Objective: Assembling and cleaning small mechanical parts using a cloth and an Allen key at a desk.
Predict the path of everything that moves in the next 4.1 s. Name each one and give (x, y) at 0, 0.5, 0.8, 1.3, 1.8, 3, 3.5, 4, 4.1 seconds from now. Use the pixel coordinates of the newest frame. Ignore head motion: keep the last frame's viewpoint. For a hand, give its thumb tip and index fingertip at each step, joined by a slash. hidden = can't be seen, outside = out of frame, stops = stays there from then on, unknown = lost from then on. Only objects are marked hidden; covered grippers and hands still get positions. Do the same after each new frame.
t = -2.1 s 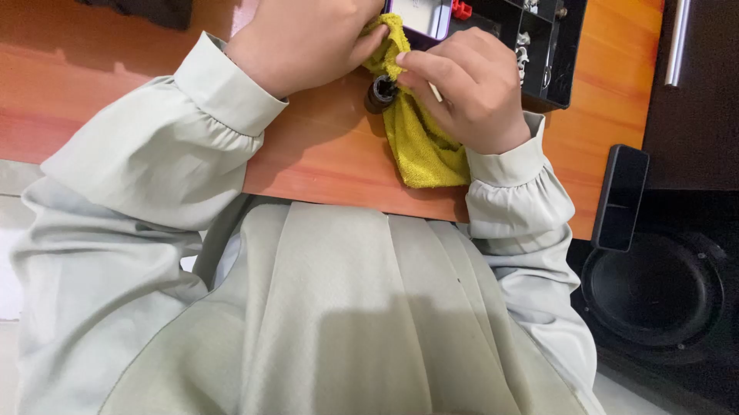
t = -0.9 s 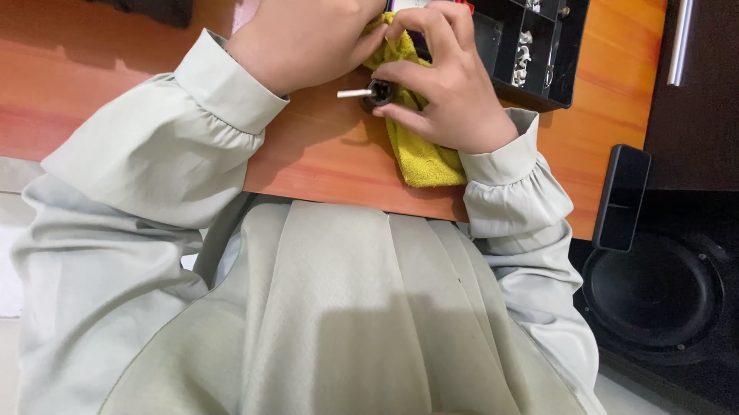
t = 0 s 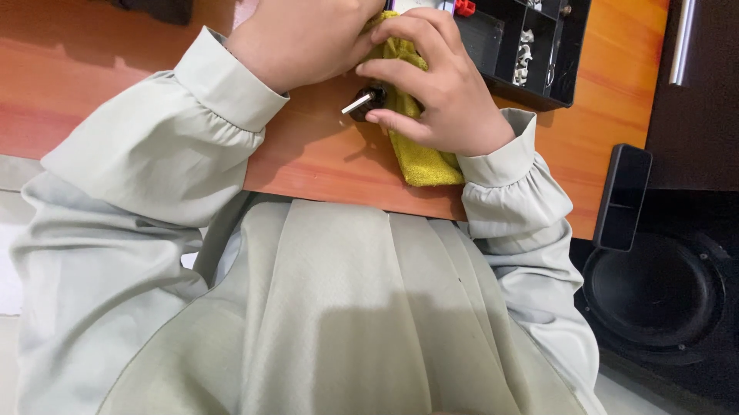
silver Allen key: (361, 101) (379, 96) (390, 107) (392, 114) (393, 106) (397, 99) (388, 102) (359, 94) (356, 101)
right hand: (376, 120)/(373, 80) (390, 97)/(383, 82) (372, 123)/(379, 82) (379, 116)/(390, 87) (381, 116)/(404, 88) (374, 113)/(393, 79) (372, 116)/(390, 83) stops

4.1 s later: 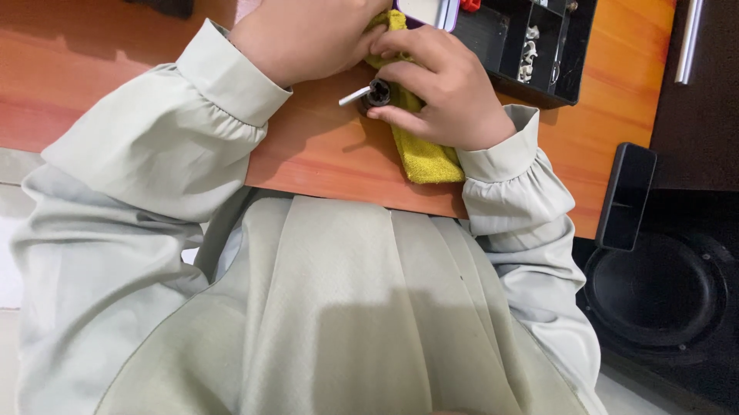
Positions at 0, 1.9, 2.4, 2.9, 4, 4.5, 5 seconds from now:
yellow cloth: (424, 153) (516, 169) (542, 128) stops
silver Allen key: (359, 93) (412, 120) (412, 120) (415, 128) (426, 104) (446, 101) (426, 112)
black metal socket: (375, 96) (398, 109) (403, 116) hidden (400, 104) (404, 106) (398, 111)
left hand: (378, 29)/(370, 15) outside (390, 141)/(416, 75) (408, 118)/(407, 108) (407, 119)/(391, 90) (406, 122)/(399, 89) (396, 138)/(395, 100)
right hand: (376, 114)/(391, 78) (516, 108)/(528, 118) (426, 118)/(428, 98) (412, 105)/(406, 95) (415, 84)/(411, 73) (427, 72)/(431, 70) (417, 89)/(419, 80)

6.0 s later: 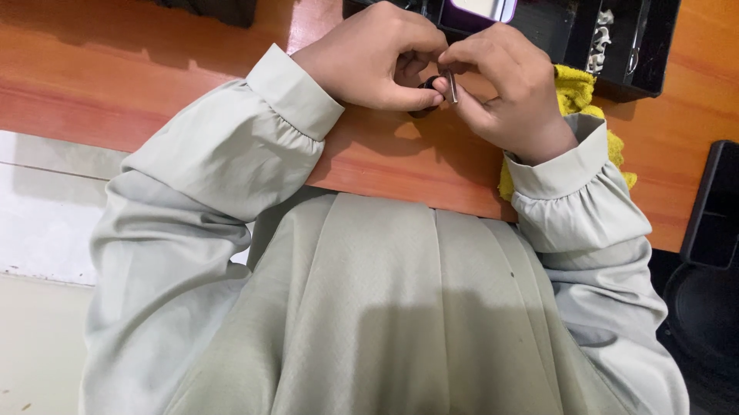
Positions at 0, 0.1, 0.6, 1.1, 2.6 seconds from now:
silver Allen key: (451, 85) (455, 87) (450, 76) (455, 73) (453, 68)
left hand: (437, 99)/(431, 71) (436, 99)/(429, 72) (438, 94)/(426, 70) (432, 82)/(429, 66) (429, 69)/(428, 60)
right hand: (451, 76)/(452, 62) (446, 78)/(451, 62) (452, 82)/(449, 67) (458, 76)/(451, 60) (472, 63)/(458, 52)

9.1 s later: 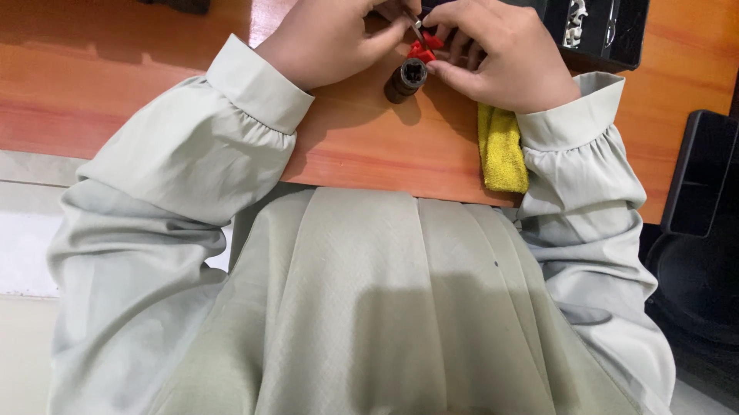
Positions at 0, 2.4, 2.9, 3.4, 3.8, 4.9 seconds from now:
silver Allen key: (417, 31) hidden hidden (402, 25) (409, 35) (460, 35)
red plastic clip: (425, 47) hidden hidden (402, 53) (405, 70) (406, 71)

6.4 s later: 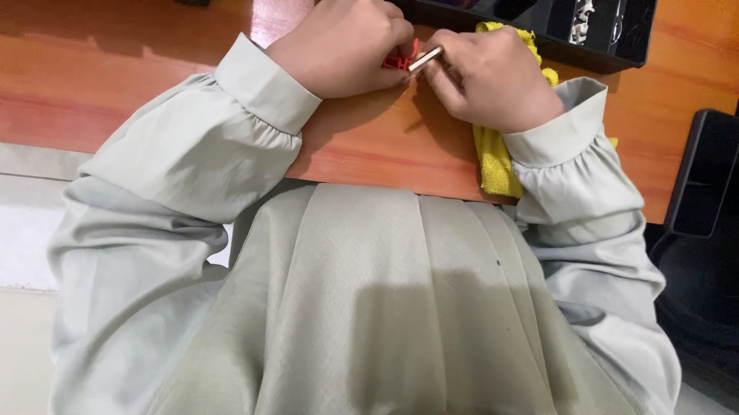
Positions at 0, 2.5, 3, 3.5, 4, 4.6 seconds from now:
silver Allen key: (425, 59) (445, 26) (447, 32) (462, 40) (457, 34) (450, 41)
red plastic clip: (400, 58) (415, 8) (422, 31) (417, 63) (416, 60) (418, 67)
left hand: (404, 80)/(399, 50) (411, 29)/(399, 4) (421, 56)/(446, 3) (403, 76)/(415, 49) (401, 80)/(405, 51) (411, 80)/(399, 53)
right hand: (429, 64)/(434, 59) (471, 35)/(474, 26) (479, 33)/(474, 21) (480, 17)/(490, 22) (463, 29)/(472, 20) (481, 24)/(472, 23)

